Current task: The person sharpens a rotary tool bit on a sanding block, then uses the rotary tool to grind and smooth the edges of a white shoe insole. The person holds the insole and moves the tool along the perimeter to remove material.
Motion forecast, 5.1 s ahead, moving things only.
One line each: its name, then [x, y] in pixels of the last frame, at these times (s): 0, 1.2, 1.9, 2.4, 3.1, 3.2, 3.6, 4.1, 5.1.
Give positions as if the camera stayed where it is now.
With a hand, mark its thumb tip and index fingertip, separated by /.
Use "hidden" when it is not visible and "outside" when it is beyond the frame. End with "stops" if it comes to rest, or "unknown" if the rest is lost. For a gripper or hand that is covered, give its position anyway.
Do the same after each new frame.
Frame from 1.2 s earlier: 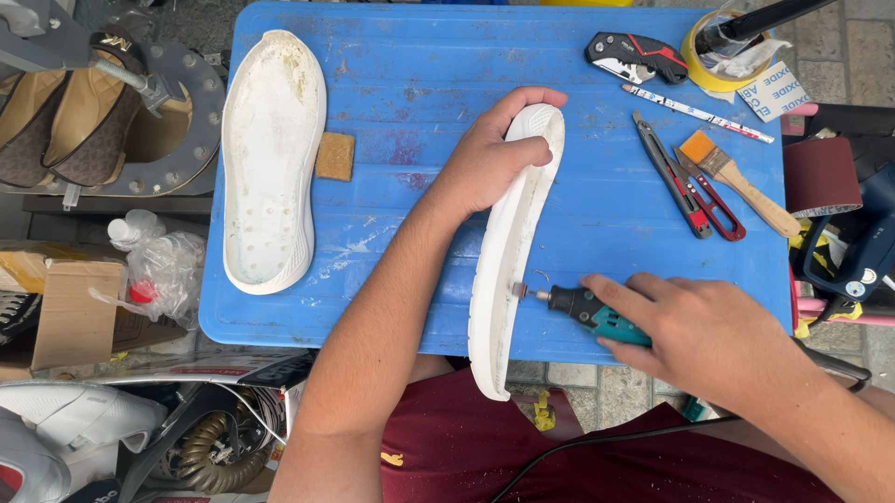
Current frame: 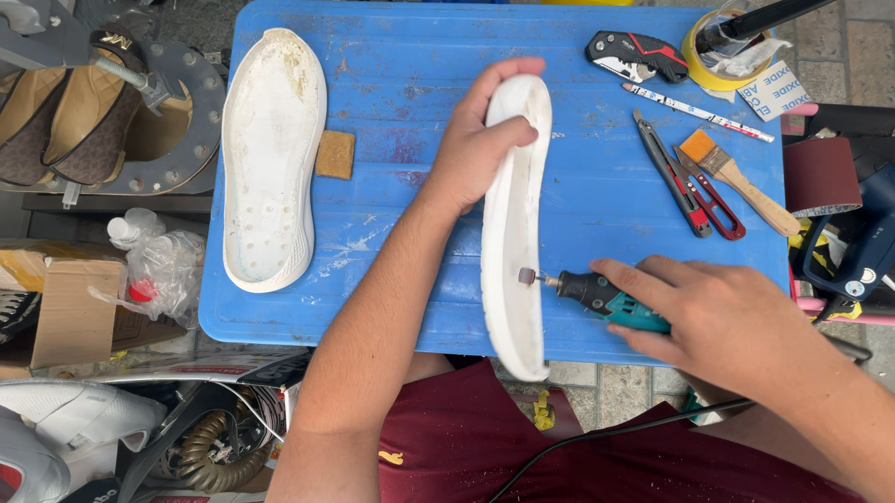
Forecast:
white shoe sole: [513, 226] [531, 228] [529, 229] [529, 229] [528, 195] stops
teal and black rotary tool: [621, 305] [639, 305] [639, 308] [638, 315] [641, 290] stops
left hand: [531, 138]/[543, 68] [543, 155]/[556, 61] [540, 154]/[554, 62] [540, 153]/[554, 62] [550, 135]/[533, 27] [554, 140]/[536, 28] [564, 144]/[539, 32] [562, 142]/[536, 35] [560, 134]/[538, 34]
right hand: [615, 335]/[595, 265] [645, 335]/[617, 269] [647, 341]/[616, 273] [645, 350]/[611, 277] [645, 321]/[618, 250] [645, 319]/[618, 250] [641, 316]/[611, 250] [642, 327]/[611, 259] [642, 325]/[614, 258]

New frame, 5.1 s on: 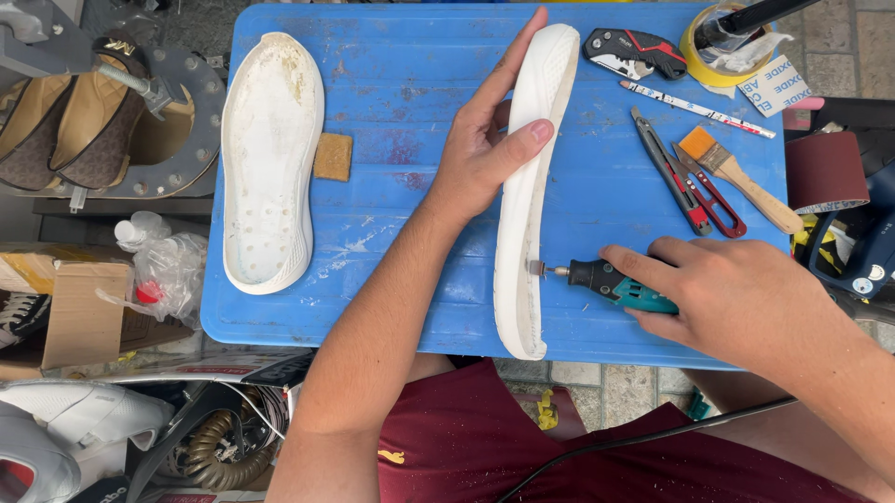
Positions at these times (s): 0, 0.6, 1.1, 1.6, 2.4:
teal and black rotary tool: [631, 288] [626, 304] [626, 296] [627, 281] [627, 308]
left hand: [549, 133]/[526, 32] [546, 131]/[521, 32] [545, 134]/[519, 36] [543, 133]/[530, 51] [544, 135]/[530, 49]
right hand: [638, 323]/[609, 255] [633, 335]/[602, 267] [631, 327]/[605, 261] [635, 315]/[606, 246] [636, 340]/[601, 272]

